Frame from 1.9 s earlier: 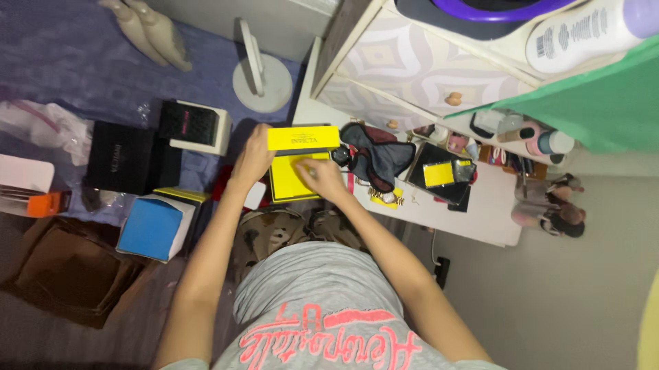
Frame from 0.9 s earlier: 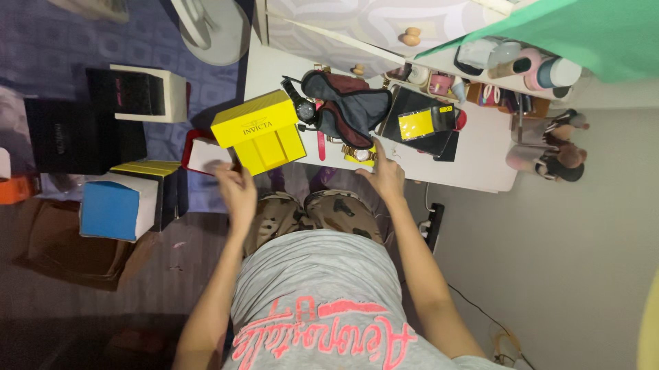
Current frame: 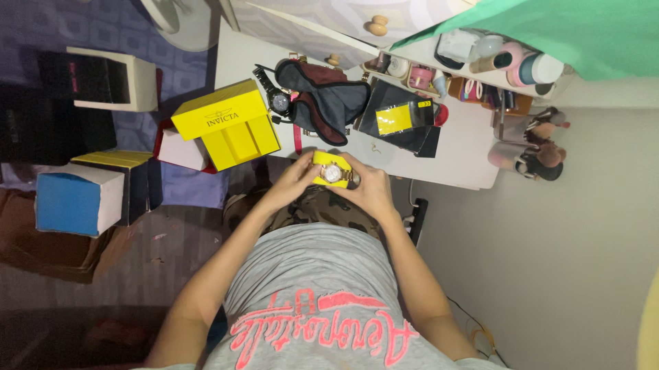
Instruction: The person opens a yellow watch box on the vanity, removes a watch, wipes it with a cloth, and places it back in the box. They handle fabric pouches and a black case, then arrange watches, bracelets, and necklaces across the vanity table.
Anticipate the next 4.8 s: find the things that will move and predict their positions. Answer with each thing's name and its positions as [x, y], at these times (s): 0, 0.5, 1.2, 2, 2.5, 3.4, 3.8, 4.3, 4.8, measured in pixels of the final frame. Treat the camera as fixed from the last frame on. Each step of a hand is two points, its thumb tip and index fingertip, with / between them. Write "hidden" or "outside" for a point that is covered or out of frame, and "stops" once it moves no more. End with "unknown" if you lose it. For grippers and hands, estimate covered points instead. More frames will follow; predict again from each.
yellow Invicta watch box: [228, 124] [228, 124] [228, 124] [231, 120] [232, 120] [235, 119] stops
gold watch on yellow cushion: [332, 172] [274, 163] [218, 178] [210, 177] [230, 155] [240, 140] stops
left hand: [320, 167]/[322, 150] [274, 167]/[261, 144] [213, 176]/[210, 156] [208, 173]/[205, 154] [234, 156]/[227, 131] [232, 154]/[218, 131] [235, 154]/[223, 131] [235, 152]/[224, 135] [235, 153]/[223, 128]
right hand: [330, 188]/[340, 153] [276, 187]/[288, 149] [250, 151]/[233, 140] [230, 137]/[216, 127] [253, 189]/[232, 135] [256, 156]/[237, 119] [256, 155]/[237, 120] [254, 159]/[236, 117] [252, 149]/[234, 117]

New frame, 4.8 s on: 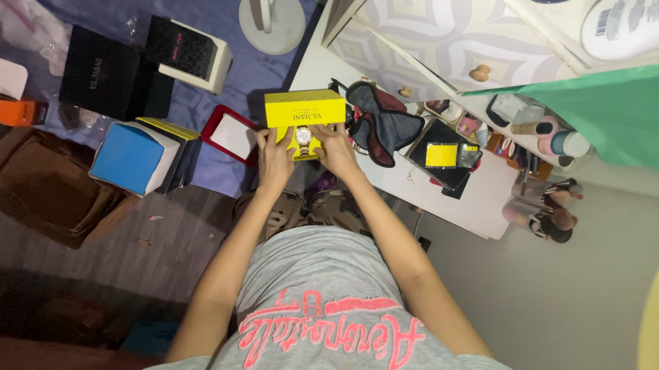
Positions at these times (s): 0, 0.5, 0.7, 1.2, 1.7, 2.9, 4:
small yellow polishing cloth: [441, 155] [441, 155] [441, 155] [441, 155] [439, 157] [271, 159] [275, 94]
black card in plastic sleeve: [467, 156] [467, 156] [467, 156] [467, 156] [470, 157] [327, 146] [310, 114]
left hand: [293, 151]/[292, 127] [292, 149]/[294, 130] [295, 149]/[292, 128] [274, 133]/[263, 123] [363, 157]/[366, 153] [269, 160]/[269, 156] [271, 96]/[274, 86]
right hand: [313, 152]/[307, 120] [313, 143]/[308, 129] [316, 147]/[306, 123] [410, 160]/[409, 149] [442, 166]/[471, 159] [339, 153]/[336, 143] [324, 118]/[317, 107]

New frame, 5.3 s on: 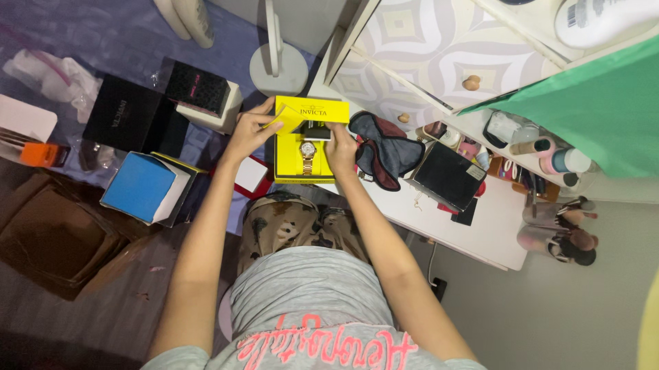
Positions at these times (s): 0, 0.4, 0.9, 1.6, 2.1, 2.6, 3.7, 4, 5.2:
small yellow polishing cloth: [287, 119] [285, 118] [287, 129] [288, 130] [293, 145] [306, 147] [304, 151] [301, 150] hidden
black card in plastic sleeve: [317, 132] [315, 126] [317, 138] [309, 144] hidden hidden hidden hidden hidden
left hand: [284, 120]/[289, 109] [284, 118]/[287, 109] [285, 130]/[289, 118] [283, 132]/[287, 120] [283, 151]/[284, 145] [287, 153]/[287, 149] [288, 153]/[292, 142] [284, 155]/[284, 147] [270, 148]/[264, 133]
right hand: [330, 124]/[327, 117] [328, 121]/[324, 112] [333, 141]/[330, 134] [318, 152]/[314, 138] [314, 160]/[317, 145] [321, 153]/[322, 149] [321, 156]/[310, 142] [319, 157]/[307, 141] [319, 175]/[321, 149]

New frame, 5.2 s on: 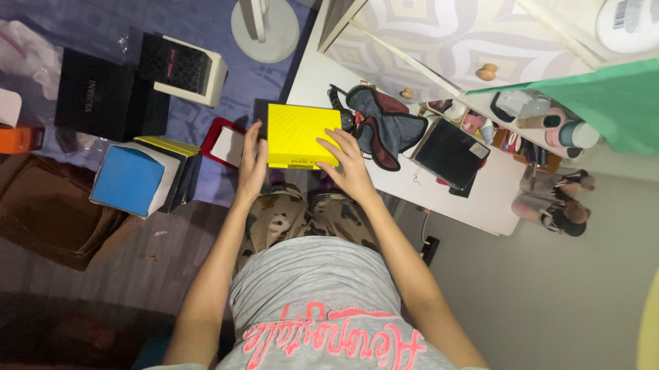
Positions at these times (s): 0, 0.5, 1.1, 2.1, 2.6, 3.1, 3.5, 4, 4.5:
yellow Invicta watch box: [303, 136] [301, 144] [314, 167] [286, 160] [292, 145] [279, 140] stops
black cardboard outer box: [451, 154] [451, 154] [451, 154] [454, 157] [429, 168] [354, 133] [329, 137] [333, 127] [346, 152]
gray and maroon cloth: [385, 124] [385, 124] [385, 124] [385, 124] [385, 124] [385, 124] [384, 124] [417, 161] [395, 139]
left hand: [266, 138]/[258, 119] [287, 149]/[262, 128] [302, 186]/[278, 142] [288, 169]/[284, 154] [296, 146]/[288, 136] [341, 165]/[332, 149] [299, 147]/[310, 138] [296, 143]/[305, 126] [341, 175]/[356, 173]
right hand: [318, 165]/[319, 139] [319, 147]/[322, 135] [345, 193]/[358, 154] [479, 173]/[485, 168] [477, 178]/[475, 168] [399, 124]/[388, 118] [389, 127]/[399, 96] [465, 174]/[465, 152] [403, 147]/[422, 109]

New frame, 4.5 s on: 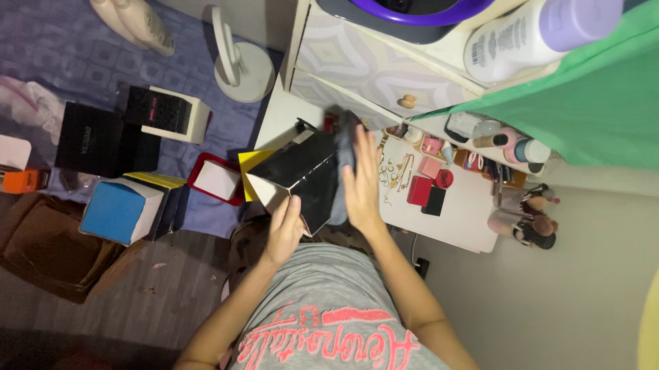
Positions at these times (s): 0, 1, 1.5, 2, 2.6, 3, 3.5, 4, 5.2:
black cardboard outer box: [299, 179] [332, 193] [344, 213] [293, 227] [346, 196] [334, 192] [349, 157] [320, 198] [382, 169]
gray and maroon cloth: [345, 164] [415, 172] [357, 176] [341, 203] [412, 199] [386, 200] [365, 190] [346, 177] [459, 228]
left hand: [294, 200]/[308, 198] [300, 226]/[296, 190] [348, 182]/[326, 149] [289, 191]/[320, 188] [313, 170]/[315, 156] [310, 171]/[340, 180] [319, 211]/[329, 193] [302, 203]/[324, 187] [366, 172]/[355, 152]
right hand: [337, 171]/[351, 137] [451, 172]/[429, 151] [371, 216]/[353, 204] [323, 240]/[308, 218] [408, 195]/[411, 184] [392, 251]/[379, 235] [334, 219]/[328, 192] [354, 210]/[359, 182] [494, 240]/[488, 218]

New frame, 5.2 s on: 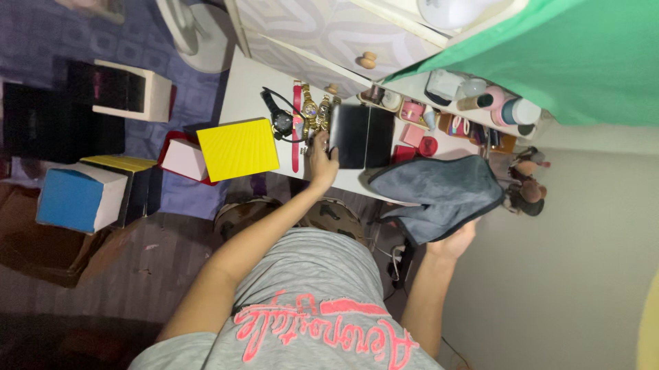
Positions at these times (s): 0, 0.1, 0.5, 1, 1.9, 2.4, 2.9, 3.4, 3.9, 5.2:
yellow Invicta watch box: [238, 149] [238, 149] [238, 149] [208, 127] [197, 149] [198, 148] [214, 159] [196, 181] [239, 173] [247, 160]
gray and maroon cloth: [438, 195] [428, 190] [332, 164] [231, 143] [253, 122] [246, 160] [254, 114] [242, 153] [316, 189] [300, 168]
left hand: [339, 141]/[325, 119] [332, 146]/[321, 121] [187, 135]/[175, 130] [187, 127]/[186, 114] [189, 131]/[191, 118] [186, 130]/[188, 118] [225, 157]/[194, 147] [241, 200]/[184, 165] [222, 191]/[218, 169] [244, 185]/[249, 158]
right hand: [472, 207]/[467, 184] [460, 199]/[453, 177] [357, 161]/[352, 143] [189, 157]/[166, 131] [246, 139]/[225, 111] [241, 165]/[212, 142] [270, 122]/[250, 99] [238, 164]/[220, 146] [311, 141]/[304, 129] [288, 175]/[299, 131]

